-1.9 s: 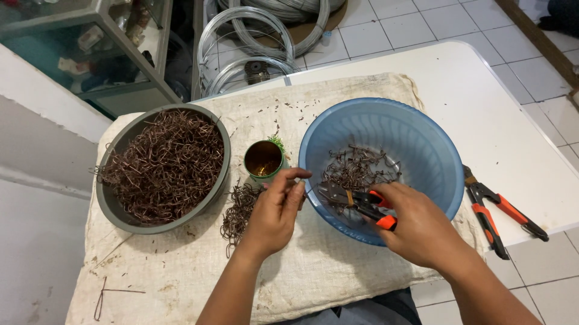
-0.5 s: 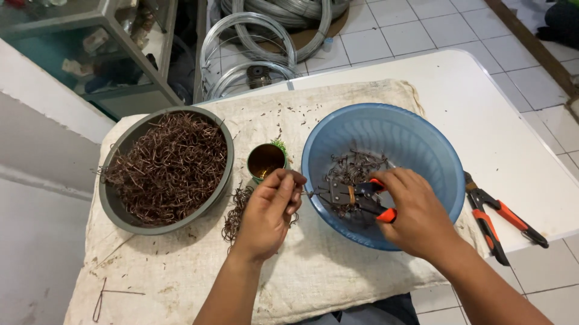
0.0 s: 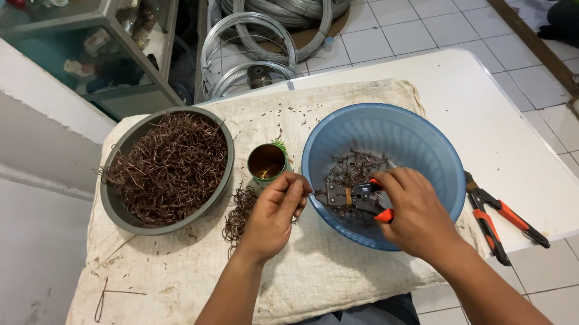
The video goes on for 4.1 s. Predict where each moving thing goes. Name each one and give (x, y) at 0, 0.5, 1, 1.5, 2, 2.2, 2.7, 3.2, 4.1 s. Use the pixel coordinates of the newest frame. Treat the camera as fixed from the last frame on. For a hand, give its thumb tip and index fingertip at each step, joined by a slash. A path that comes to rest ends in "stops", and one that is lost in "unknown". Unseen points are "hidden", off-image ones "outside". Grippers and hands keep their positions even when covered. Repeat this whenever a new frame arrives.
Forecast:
orange-and-black cutting pliers with a brown band: (356, 197) (348, 197) (339, 204) (346, 196) (367, 191) (368, 190) (354, 200) stops
hooked copper wire piece: hidden hidden hidden hidden hidden hidden (295, 215) (296, 205) (300, 194)
left hand: (296, 182)/(309, 189) (292, 181)/(306, 184) (281, 161)/(297, 194) (233, 133)/(256, 145) (333, 172)/(322, 160) (344, 200)/(342, 163) (296, 225)/(285, 217) (291, 212)/(288, 206) (291, 183)/(288, 185)
right hand: (385, 216)/(375, 180) (379, 214)/(369, 183) (356, 224)/(347, 206) (370, 216)/(365, 201) (390, 218)/(383, 180) (393, 218)/(385, 180) (387, 223)/(370, 181) (383, 223)/(366, 184) (389, 228)/(371, 184)

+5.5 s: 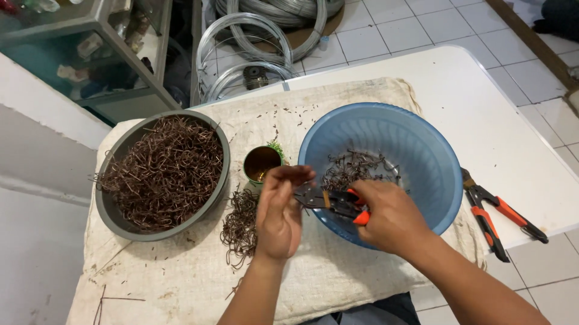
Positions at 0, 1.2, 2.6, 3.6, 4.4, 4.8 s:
orange-and-black cutting pliers with a brown band: (335, 201) (330, 196) (362, 193) (341, 207) (338, 205) (330, 201)
left hand: (286, 184)/(297, 171) (221, 144)/(242, 151) (298, 203)/(303, 193) (266, 189)/(279, 184) (277, 197)/(281, 193) (273, 196)/(281, 194)
right hand: (364, 219)/(354, 202) (358, 223)/(352, 182) (389, 220)/(381, 181) (366, 233)/(360, 188) (359, 230)/(352, 188) (355, 223)/(346, 191)

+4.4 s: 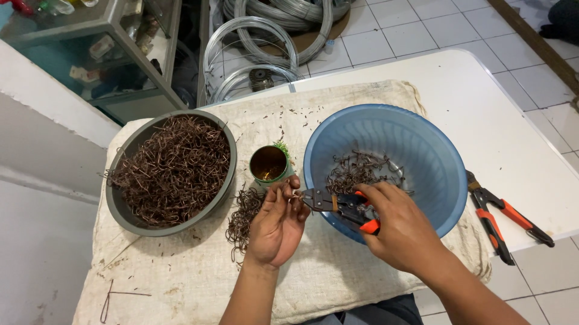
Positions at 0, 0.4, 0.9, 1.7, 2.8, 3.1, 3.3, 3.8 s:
orange-and-black cutting pliers with a brown band: (342, 204) (335, 200) (324, 207) (362, 192) (364, 199) (349, 202) (341, 205) (339, 204)
small copper wire piece: hidden hidden hidden hidden (284, 201) (286, 190) (293, 189) (295, 190)
left hand: (283, 194)/(287, 190) (279, 194)/(287, 191) (257, 169)/(282, 197) (296, 141)/(294, 145) (302, 201)/(300, 197) (282, 191)/(285, 181) (285, 188)/(287, 175) (284, 187)/(290, 184)
right hand: (363, 229)/(357, 188) (359, 222)/(350, 190) (344, 221)/(335, 215) (368, 216)/(371, 199) (376, 222)/(376, 192) (357, 222)/(364, 192) (356, 230)/(354, 196) (348, 227)/(350, 196)

